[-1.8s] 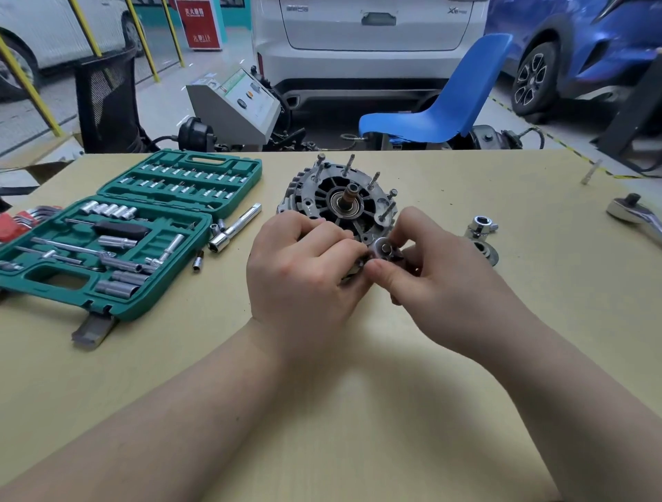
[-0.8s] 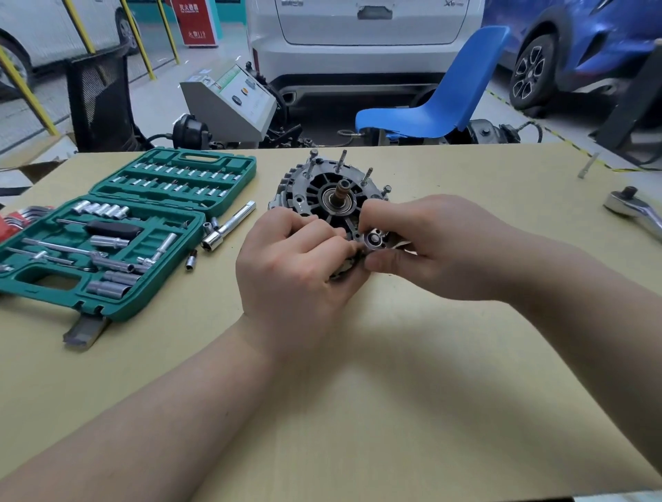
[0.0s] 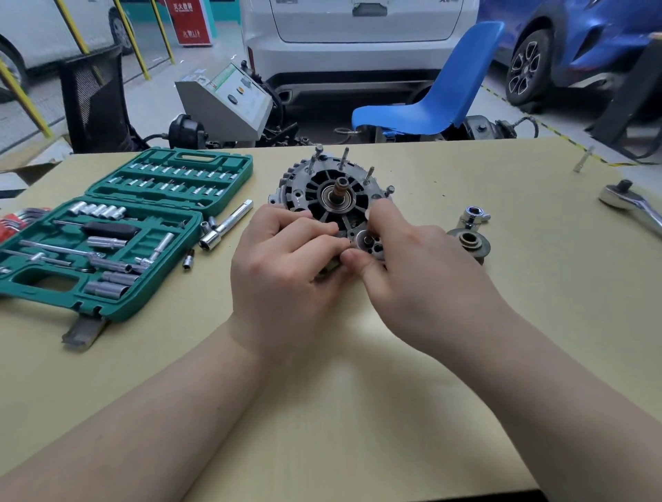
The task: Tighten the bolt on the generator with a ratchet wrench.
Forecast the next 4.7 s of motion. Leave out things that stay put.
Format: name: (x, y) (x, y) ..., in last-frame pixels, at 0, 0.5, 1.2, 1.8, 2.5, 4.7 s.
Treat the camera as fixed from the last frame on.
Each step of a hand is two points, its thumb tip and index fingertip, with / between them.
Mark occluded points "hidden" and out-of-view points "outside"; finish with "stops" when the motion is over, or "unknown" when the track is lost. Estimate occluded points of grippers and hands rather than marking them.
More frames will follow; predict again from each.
silver metal generator (alternator): (330, 207) (316, 218) (298, 218) (315, 220) (319, 236) (307, 241)
green-handled ratchet wrench: (372, 243) (457, 170) (389, 204) (410, 181) (303, 189) (274, 211)
left hand: (347, 237)/(338, 240) (286, 238)/(283, 229) (327, 244)/(276, 173) (303, 255)/(309, 177) (295, 237)/(299, 215) (294, 236)/(294, 223)
right hand: (343, 246)/(378, 244) (400, 177)/(417, 174) (377, 222)/(376, 200) (401, 195)/(396, 170) (274, 214)/(259, 187) (260, 201)/(237, 203)

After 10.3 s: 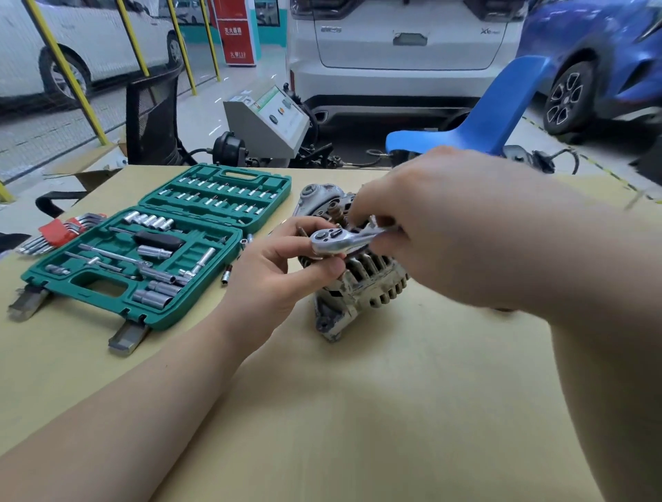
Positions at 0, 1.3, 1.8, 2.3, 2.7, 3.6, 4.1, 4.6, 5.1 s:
silver metal generator (alternator): (354, 267) (348, 274) (342, 265) (336, 255) (355, 250) (387, 249) (393, 259) (393, 268) (391, 265)
green-handled ratchet wrench: hidden hidden (251, 264) (368, 237) (493, 188) (526, 230) (533, 243) (540, 247) (527, 252)

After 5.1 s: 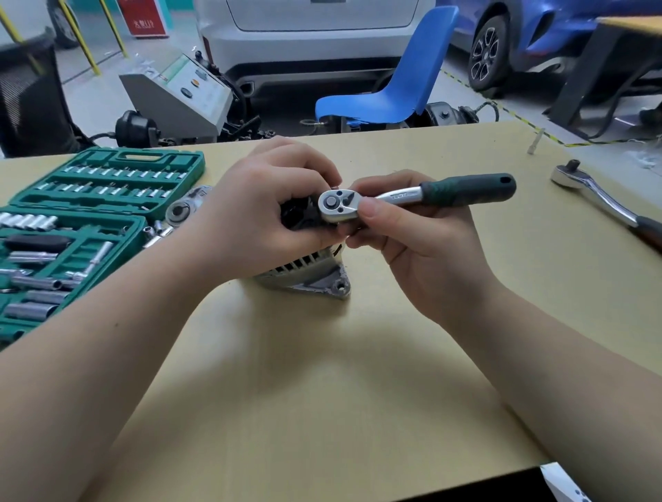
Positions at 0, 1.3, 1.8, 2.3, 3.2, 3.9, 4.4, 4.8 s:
green-handled ratchet wrench: (418, 194) (395, 168) (415, 190) (388, 155) (381, 210) (337, 200) stops
left hand: (345, 230)/(326, 216) (343, 229)/(333, 211) (341, 233)/(344, 186) (345, 232)/(332, 173) (333, 219)/(321, 197) (343, 229)/(319, 212) (347, 218)/(322, 214) (345, 226)/(327, 213)
right hand: (359, 208)/(353, 197) (370, 167)/(350, 192) (356, 187)/(367, 210) (352, 157)/(348, 190) (335, 209)/(339, 192) (326, 215)/(344, 209) (349, 204)/(353, 201) (354, 203)/(343, 199)

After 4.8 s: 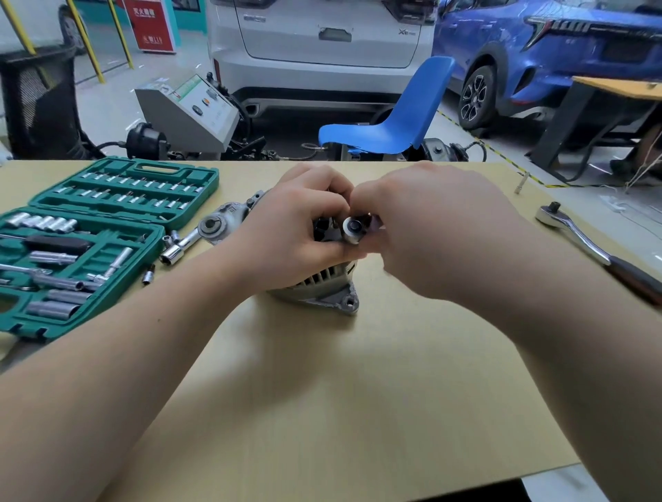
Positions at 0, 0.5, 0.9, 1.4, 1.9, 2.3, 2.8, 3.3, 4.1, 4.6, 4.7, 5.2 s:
silver metal generator (alternator): (308, 243) (309, 244) (308, 244) (308, 244) (309, 243) (308, 244) (294, 234) (296, 236) (278, 240) (275, 244) stops
green-handled ratchet wrench: (360, 228) (357, 226) (358, 228) (356, 226) (358, 221) (360, 228) (370, 238) (356, 235) (300, 239) (298, 234) stops
left hand: (362, 248)/(345, 235) (362, 244)/(346, 233) (362, 246)/(343, 237) (361, 247)/(351, 234) (364, 239)/(349, 234) (363, 250)/(338, 240) (341, 240)/(337, 226) (342, 243)/(285, 203) (316, 254)/(311, 249) (324, 248)/(307, 243) (317, 251)/(307, 246) (316, 249)/(306, 247)
right hand: (375, 228)/(366, 225) (370, 229)/(368, 225) (374, 227)/(367, 224) (361, 229)/(379, 230) (348, 226)/(380, 223) (361, 236)/(357, 227) (336, 248)/(373, 237) (319, 248)/(362, 239) (281, 247)/(310, 237) (287, 249)/(320, 229) (294, 251)/(321, 235) (291, 253)/(311, 236)

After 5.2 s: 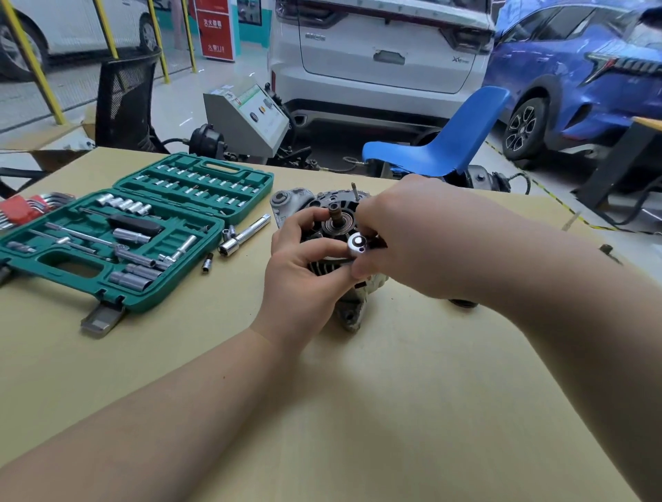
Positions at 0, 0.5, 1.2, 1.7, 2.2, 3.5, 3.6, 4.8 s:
left hand: (372, 259)/(361, 256) (373, 259)/(364, 251) (374, 259)/(365, 245) (377, 260)/(368, 249) (375, 260)/(369, 255) (372, 261)/(368, 251) (373, 260)/(370, 250) (381, 259)/(371, 246)
right hand: (351, 259)/(371, 247) (347, 254)/(382, 237) (368, 252)/(377, 244) (373, 249)/(384, 242) (361, 249)/(370, 244) (356, 249)/(399, 235) (357, 252)/(390, 244) (374, 243)/(372, 241)

